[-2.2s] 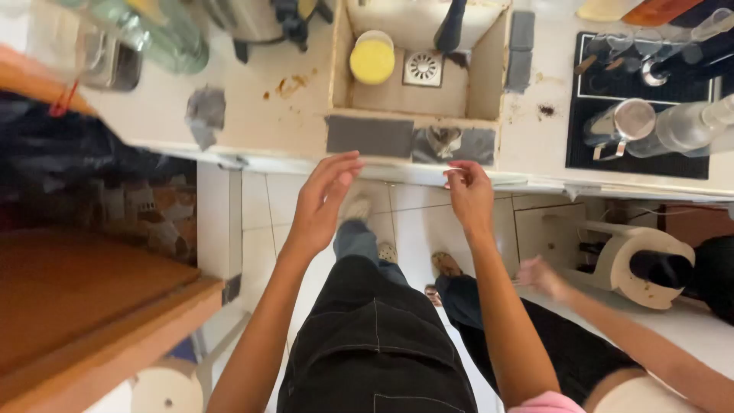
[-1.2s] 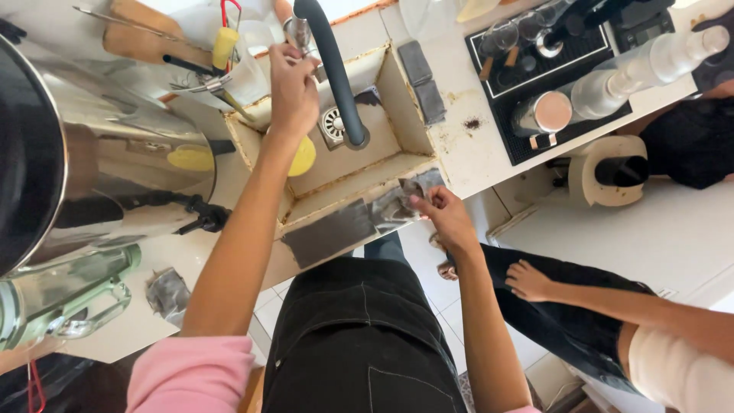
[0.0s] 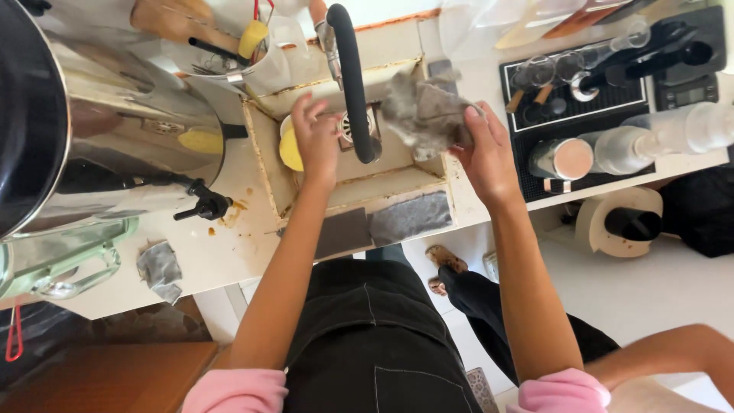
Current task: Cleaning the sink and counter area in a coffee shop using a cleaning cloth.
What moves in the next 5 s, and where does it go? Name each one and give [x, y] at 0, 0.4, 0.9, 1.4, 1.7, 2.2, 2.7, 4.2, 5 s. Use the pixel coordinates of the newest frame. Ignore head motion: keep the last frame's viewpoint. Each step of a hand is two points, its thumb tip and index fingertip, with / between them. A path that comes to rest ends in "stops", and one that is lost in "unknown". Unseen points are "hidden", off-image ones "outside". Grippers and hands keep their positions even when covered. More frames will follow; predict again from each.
stained light gray cloth: [424, 112] [542, 100] [443, 298] [431, 342] [465, 274] [470, 301] [486, 333] [436, 352] [452, 283]
left hand: [337, 122]/[314, 88] [361, 192]/[358, 178] [416, 297]/[414, 277] [397, 333]/[394, 325] [434, 241]/[449, 228] [420, 266]/[436, 210] [430, 310]/[472, 268] [440, 383]/[441, 365] [445, 293]/[442, 281]
right hand: [474, 108]/[459, 108] [460, 184]/[453, 170] [458, 285]/[448, 290] [454, 336]/[441, 335] [517, 269]/[480, 261] [503, 325]/[494, 307] [523, 337]/[534, 350] [428, 347]/[415, 335] [467, 286]/[459, 265]

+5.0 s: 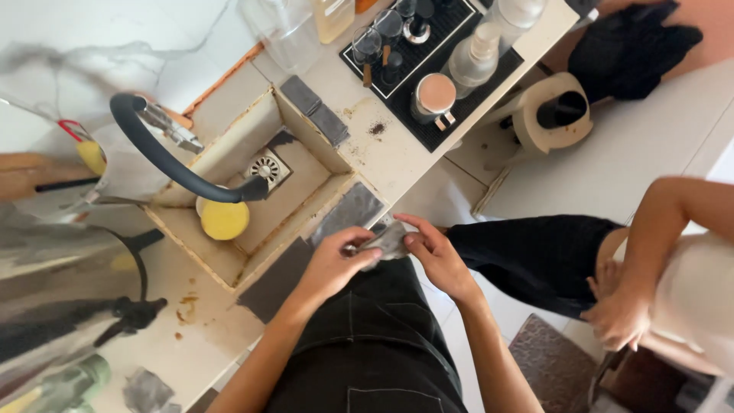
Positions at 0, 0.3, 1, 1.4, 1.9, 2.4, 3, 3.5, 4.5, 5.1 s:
stained light gray cloth: [388, 241] [345, 207] [98, 311] outside [18, 251] [55, 207] [182, 170] [102, 190] [35, 261] [35, 261]
left hand: [379, 253]/[379, 242] [353, 211]/[349, 199] [216, 262]/[208, 234] [171, 280]/[165, 265] [161, 166]/[142, 153] [121, 135]/[126, 127] [219, 151]/[214, 129] [190, 150]/[196, 137] [279, 213]/[290, 210] [254, 277]/[232, 287]
right hand: [407, 239]/[397, 221] [436, 279]/[433, 257] [225, 240]/[211, 211] [152, 219]/[144, 209] [186, 91]/[186, 52] [197, 118]/[197, 99] [268, 194]/[263, 186] [76, 158]/[69, 148] [274, 161]/[273, 192] [244, 175]/[255, 206]

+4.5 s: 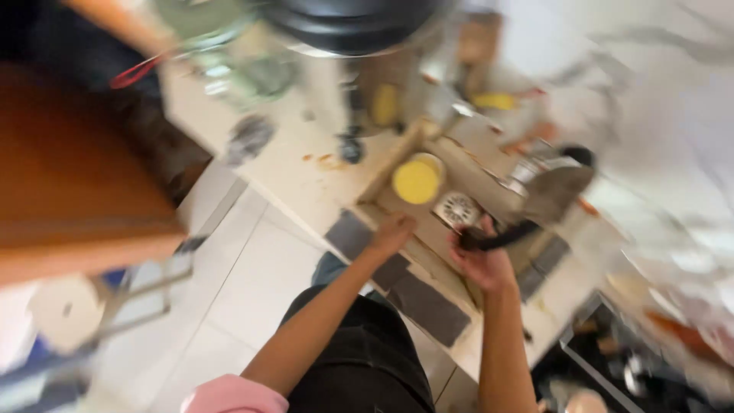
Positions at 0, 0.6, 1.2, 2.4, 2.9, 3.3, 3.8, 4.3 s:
dark gray cloth: [358, 243] [347, 231] [361, 236] [449, 220] [449, 222] [457, 219] [442, 217] [426, 215]
chrome faucet handle: [518, 178] [518, 178] [518, 178] [518, 178] [518, 178] [518, 178] [488, 144] [457, 143]
left hand: [413, 221]/[415, 225] [355, 232]/[332, 213] [371, 238]/[341, 217] [427, 228]/[424, 206] [401, 219]/[400, 207] [434, 191]/[431, 178] [473, 151]/[483, 145] [417, 210]/[416, 197]
right hand: [489, 221]/[460, 229] [454, 190]/[419, 202] [457, 192]/[436, 192] [453, 200]/[446, 205] [445, 196]/[440, 212] [460, 201]/[451, 206] [459, 199]/[449, 213] [416, 208]/[415, 208]

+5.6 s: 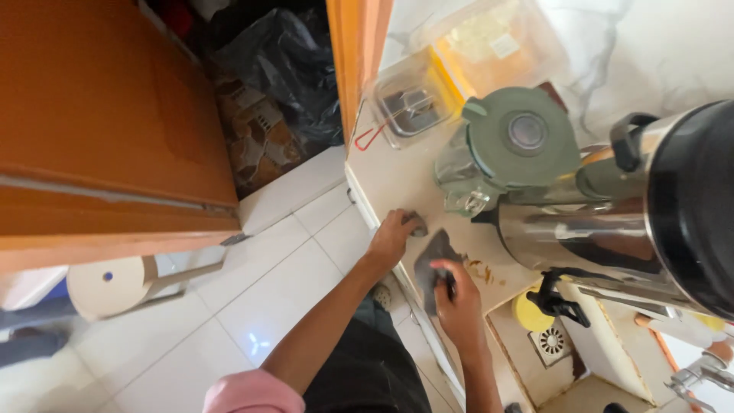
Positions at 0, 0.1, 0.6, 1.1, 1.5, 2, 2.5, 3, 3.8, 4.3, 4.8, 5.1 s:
dark gray cloth: [436, 264] [420, 238] [426, 205] [427, 175] [426, 185] [437, 227] [462, 272] [470, 278] [449, 273] [460, 308] [433, 276] [407, 198]
small crumpled gray cloth: [415, 224] [395, 227] [352, 287] [364, 283] [371, 273] [398, 296] [418, 316] [413, 308] [394, 293] [410, 324] [379, 299] [361, 285]
left hand: [400, 237]/[419, 223] [396, 237]/[404, 222] [357, 300]/[360, 282] [363, 298]/[366, 281] [364, 286]/[368, 270] [388, 302]/[393, 287] [407, 317]/[414, 305] [403, 311]/[409, 297] [383, 298]/[389, 284] [397, 323]/[405, 311] [369, 302]/[373, 288] [353, 294]/[356, 279]
right hand: [440, 280]/[434, 266] [429, 251]/[424, 232] [398, 219]/[422, 195] [403, 186]/[421, 164] [403, 200]/[420, 176] [414, 243]/[428, 219] [439, 287]/[454, 264] [447, 292]/[463, 270] [424, 289]/[441, 265] [444, 322]/[460, 299] [410, 290]/[424, 266] [386, 216]/[395, 191]

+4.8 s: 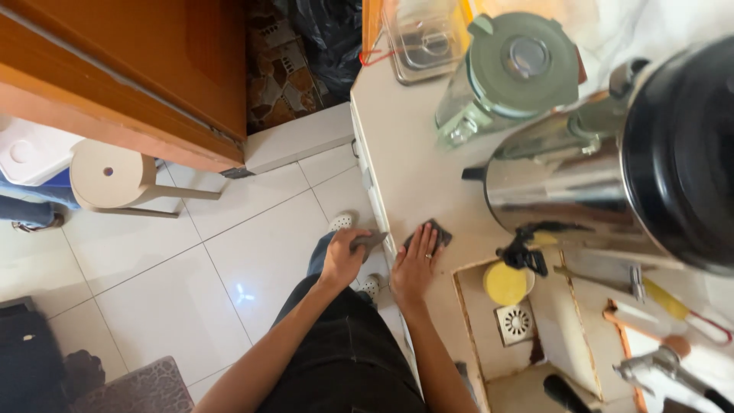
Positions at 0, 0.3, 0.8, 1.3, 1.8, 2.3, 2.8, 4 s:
dark gray cloth: [429, 237] [422, 154] [424, 132] [491, 239] [452, 259] [408, 143] [417, 154] [450, 350]
small crumpled gray cloth: [369, 241] [356, 224] [358, 179] [387, 221] [385, 234] [350, 180] [346, 133] [379, 211]
left hand: [360, 246]/[366, 233] [347, 235]/[353, 222] [349, 194]/[354, 180] [376, 229]/[383, 217] [374, 240]/[381, 228] [343, 192]/[349, 180] [336, 145]/[349, 138] [362, 203]/[377, 203]
right hand: [402, 246]/[422, 226] [396, 168]/[412, 144] [396, 147]/[415, 123] [474, 231]/[500, 229] [415, 263]/[449, 251] [379, 159]/[394, 137] [389, 156]/[412, 144] [435, 325]/[457, 336]

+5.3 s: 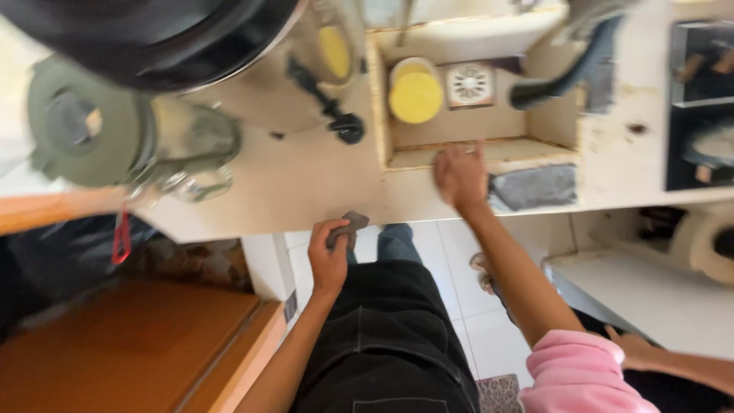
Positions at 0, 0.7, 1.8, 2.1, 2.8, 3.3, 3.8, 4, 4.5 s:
dark gray cloth: [459, 158] [409, 166] [479, 208] [486, 179] [467, 150] [450, 163] [468, 165] [469, 167] [443, 165]
small crumpled gray cloth: [349, 226] [220, 231] [341, 265] stops
left hand: [342, 236]/[346, 224] [228, 233]/[221, 221] [472, 160]/[468, 140] [562, 97]/[543, 85] [450, 67]/[440, 52] [429, 176]/[423, 162] [463, 187]/[462, 173] [467, 189]/[461, 186] [444, 153]/[447, 150]
right hand: [441, 157]/[445, 158] [378, 175]/[394, 155] [480, 192]/[476, 171] [504, 162]/[504, 153] [483, 150]/[482, 136] [458, 169]/[465, 152] [479, 173]/[478, 168] [487, 173]/[485, 168] [469, 161]/[463, 163]

